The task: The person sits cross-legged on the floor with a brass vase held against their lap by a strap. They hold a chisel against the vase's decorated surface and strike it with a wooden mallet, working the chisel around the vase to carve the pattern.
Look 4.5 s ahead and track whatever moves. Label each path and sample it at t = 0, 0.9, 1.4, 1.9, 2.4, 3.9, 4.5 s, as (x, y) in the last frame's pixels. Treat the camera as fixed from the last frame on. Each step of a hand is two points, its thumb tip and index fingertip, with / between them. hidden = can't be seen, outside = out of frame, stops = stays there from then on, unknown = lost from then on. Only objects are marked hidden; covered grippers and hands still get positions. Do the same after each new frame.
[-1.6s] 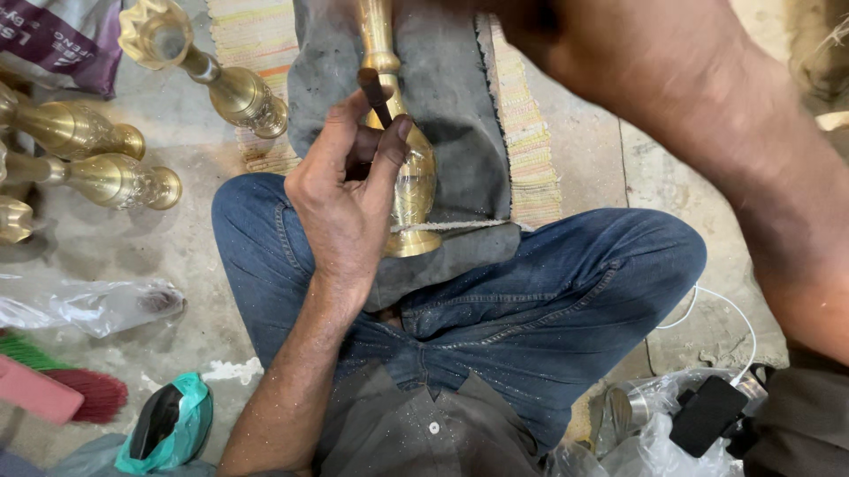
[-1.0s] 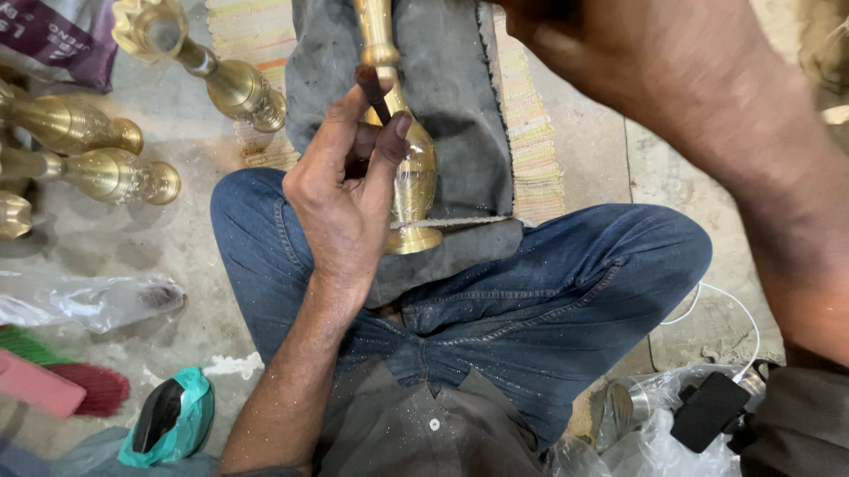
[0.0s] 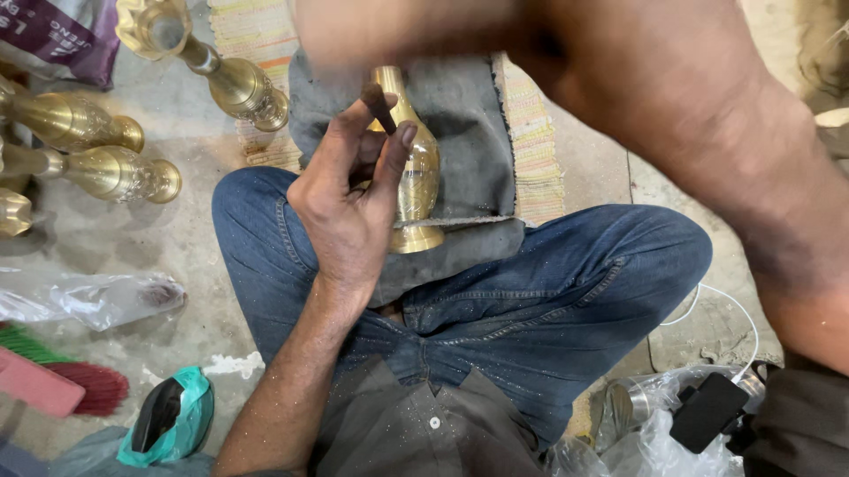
dark metal chisel: (379, 109) (388, 128) (385, 129) (381, 124) (377, 118) (384, 138) (393, 147)
wooden mallet: (424, 27) (436, 67) (442, 65) (430, 56) (413, 39) (423, 74) (442, 85)
left hand: (408, 132)/(380, 96) (410, 136)/(385, 110) (407, 136)/(379, 106) (408, 141)/(381, 109) (406, 142)/(384, 108) (410, 149)/(384, 130) (412, 152)/(386, 129)
right hand: (542, 40)/outside (528, 57)/(561, 35) (567, 44)/(556, 33) (547, 54)/(562, 26) (546, 65)/(544, 40) (546, 70)/(571, 42) (571, 68)/(546, 43)

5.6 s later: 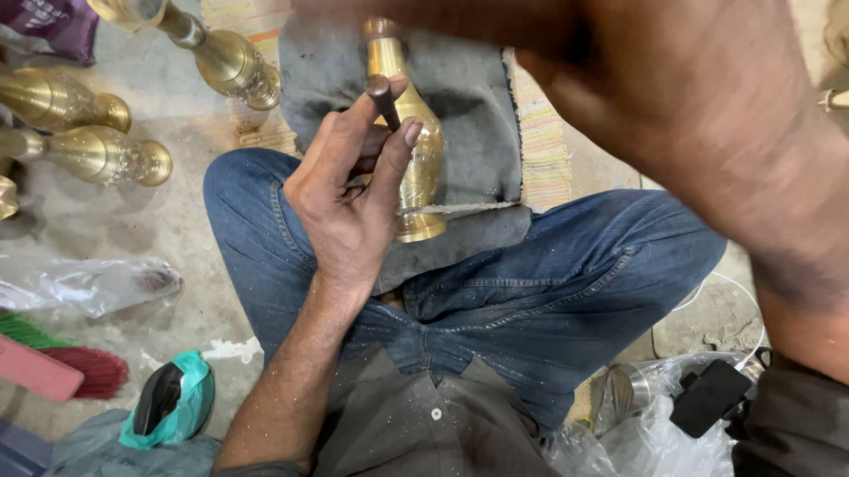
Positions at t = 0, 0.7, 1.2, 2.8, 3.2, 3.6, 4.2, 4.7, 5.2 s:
dark metal chisel: (385, 103) (389, 102) (396, 120) (391, 104) (394, 117) (393, 119) (307, 34) (390, 113) (446, 104)
wooden mallet: (458, 19) (519, 24) hidden hidden (462, 47) (469, 66) (425, 78) (508, 39) (494, 39)
engraved brass vase: (422, 156) (422, 156) (422, 156) (422, 156) (422, 156) (422, 156) (392, 122) (409, 145) (409, 145)
left hand: (414, 131)/(389, 91) (413, 133)/(388, 97) (413, 134)/(388, 93) (410, 138)/(392, 100) (411, 138)/(391, 95) (406, 132)/(387, 122) (314, 31)/outside (405, 152)/(386, 102) (449, 149)/(442, 102)

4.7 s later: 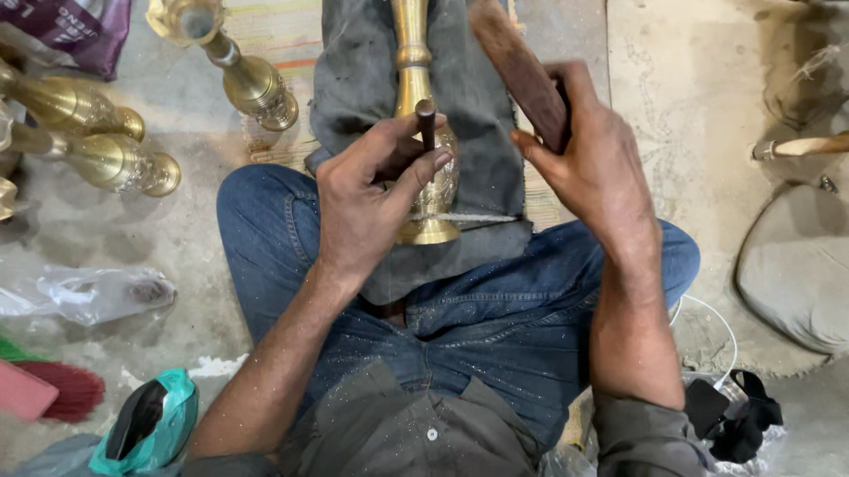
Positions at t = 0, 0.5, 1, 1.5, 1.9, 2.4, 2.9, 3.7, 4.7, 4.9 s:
dark metal chisel: (427, 127) (472, 124) (482, 131) (473, 138) (476, 133) (477, 127) (477, 128) (471, 127) stops
wooden mallet: (523, 77) (512, 75) (560, 76) (527, 98) (529, 96) (581, 96) (572, 97) (585, 97) (518, 99) (570, 101)
left hand: (438, 161)/(424, 118) (472, 162)/(469, 123) (478, 167)/(475, 129) (473, 169)/(469, 131) (476, 167)/(474, 125) (474, 169)/(474, 126) (471, 166)/(471, 125) (467, 167)/(463, 125) stops
right hand: (510, 134)/(541, 82) (535, 102)/(548, 59) (563, 117)/(585, 85) (571, 125)/(588, 89) (563, 112)/(581, 90) (549, 114)/(584, 99) (553, 123)/(579, 101) (560, 123)/(578, 103) (553, 123)/(584, 116) (548, 124)/(571, 98)

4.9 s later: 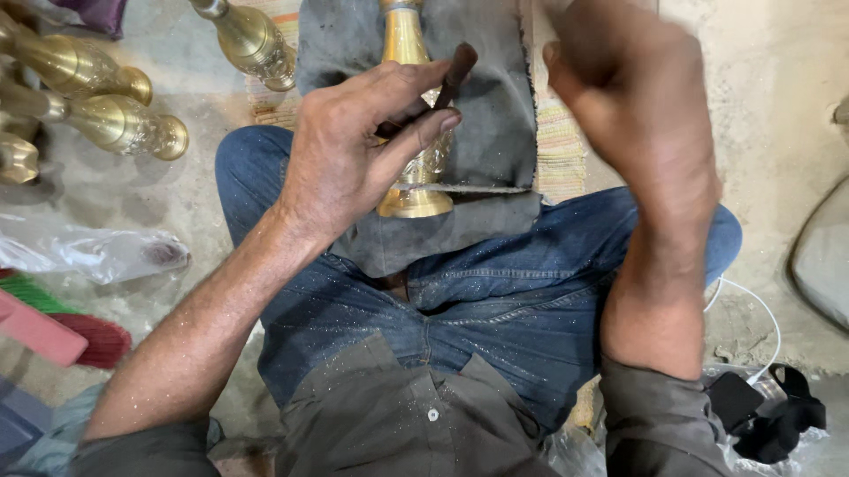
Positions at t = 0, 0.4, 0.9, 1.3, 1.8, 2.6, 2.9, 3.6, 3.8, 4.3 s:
dark metal chisel: (454, 77) (451, 73) (450, 76) (450, 86) (442, 91) (449, 77) (451, 78) (451, 76) (450, 77) (450, 84)
wooden mallet: (581, 37) (612, 32) (516, 36) (574, 43) (508, 43) (554, 37) (596, 34) (603, 36) (537, 32) (599, 39)
right hand: (555, 68)/(582, 32) (575, 63)/(590, 25) (551, 71)/(589, 54) (544, 78)/(571, 43) (552, 50)/(604, 83) (562, 60)/(581, 38) (549, 41)/(604, 72) (570, 71)/(581, 40) (556, 44)/(590, 29) (542, 61)/(579, 59)

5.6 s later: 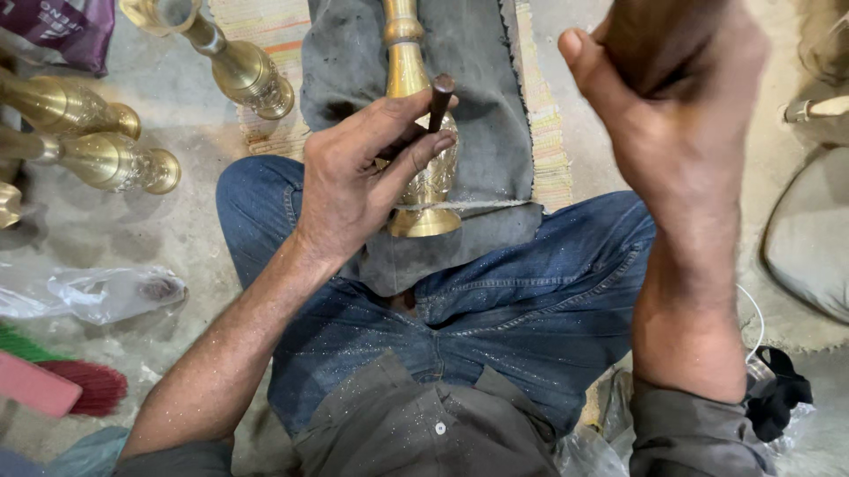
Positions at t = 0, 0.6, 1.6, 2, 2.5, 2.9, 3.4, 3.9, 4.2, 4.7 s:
dark metal chisel: (439, 105) (441, 113) (453, 99) (454, 101) (457, 105) (458, 107) (460, 113) (449, 126) (452, 130) (318, 10)
wooden mallet: (661, 42) (522, 67) (594, 70) (626, 65) (533, 81) (536, 86) (601, 88) (530, 94) (520, 101) (464, 104)
left hand: (443, 147)/(437, 98) (447, 146)/(436, 102) (450, 146)/(446, 96) (449, 149)/(449, 96) (453, 149)/(449, 101) (450, 153)/(453, 99) (447, 152)/(453, 104) (444, 156)/(452, 110) (429, 166)/(441, 121) (340, 34)/(330, 1)
right hand: (562, 53)/(610, 59) (577, 98)/(594, 66) (571, 100)/(603, 92) (572, 98)/(602, 83) (576, 107)/(597, 93) (586, 114)/(602, 88) (573, 121)/(598, 92) (558, 122)/(582, 101) (546, 113)/(563, 97) (455, 175)/(463, 107)

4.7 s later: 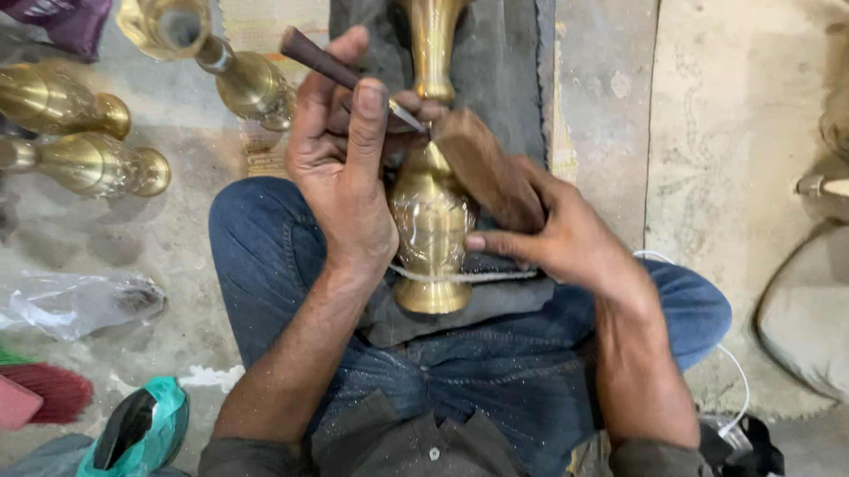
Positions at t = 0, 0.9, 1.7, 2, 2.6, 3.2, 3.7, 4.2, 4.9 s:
dark metal chisel: (348, 77) (471, 234) (469, 238) (474, 225) (476, 219) (479, 220) (477, 233) (476, 233) (485, 227)
wooden mallet: (491, 172) (555, 201) (578, 210) (600, 175) (630, 184) (588, 185) (569, 202) (565, 205) (656, 194)
engraved brass vase: (430, 192) (447, 223) stops
left hand: (369, 107)/(362, 64) (472, 252)/(457, 233) (478, 249)/(464, 223) (478, 247)/(472, 216) (478, 247)/(472, 214) (485, 247)/(480, 220) (485, 252)/(482, 218) (484, 249)/(480, 216) (482, 258)/(479, 220)
right hand: (473, 252)/(488, 169) (608, 208)/(620, 174) (650, 223)/(677, 206) (640, 221)/(673, 209) (654, 216)/(678, 204) (621, 219)/(664, 201) (633, 225)/(660, 215) (628, 229)/(660, 217) (614, 237)/(637, 202)

